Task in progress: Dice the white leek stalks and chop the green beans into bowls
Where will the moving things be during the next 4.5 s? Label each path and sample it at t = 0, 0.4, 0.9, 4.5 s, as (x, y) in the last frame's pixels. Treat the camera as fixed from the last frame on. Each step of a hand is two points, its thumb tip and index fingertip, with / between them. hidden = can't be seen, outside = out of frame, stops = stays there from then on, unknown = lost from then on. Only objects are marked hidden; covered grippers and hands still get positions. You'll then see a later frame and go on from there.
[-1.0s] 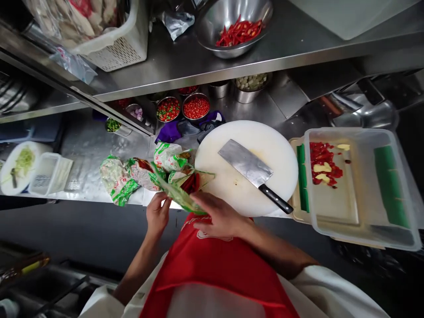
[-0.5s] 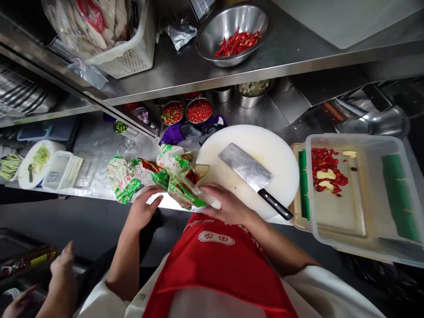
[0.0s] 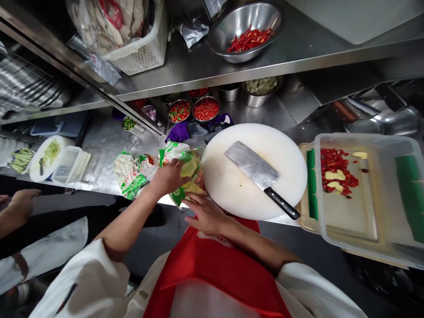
green plastic bag of red chilies: (187, 179) (187, 181) (206, 128) (253, 105)
left hand: (189, 176)/(186, 164) (177, 178)/(174, 185) (186, 86)/(183, 95) (266, 110)/(263, 101)
right hand: (186, 217)/(181, 202) (194, 169)/(199, 168) (233, 119)/(228, 129) (281, 205)/(275, 197)

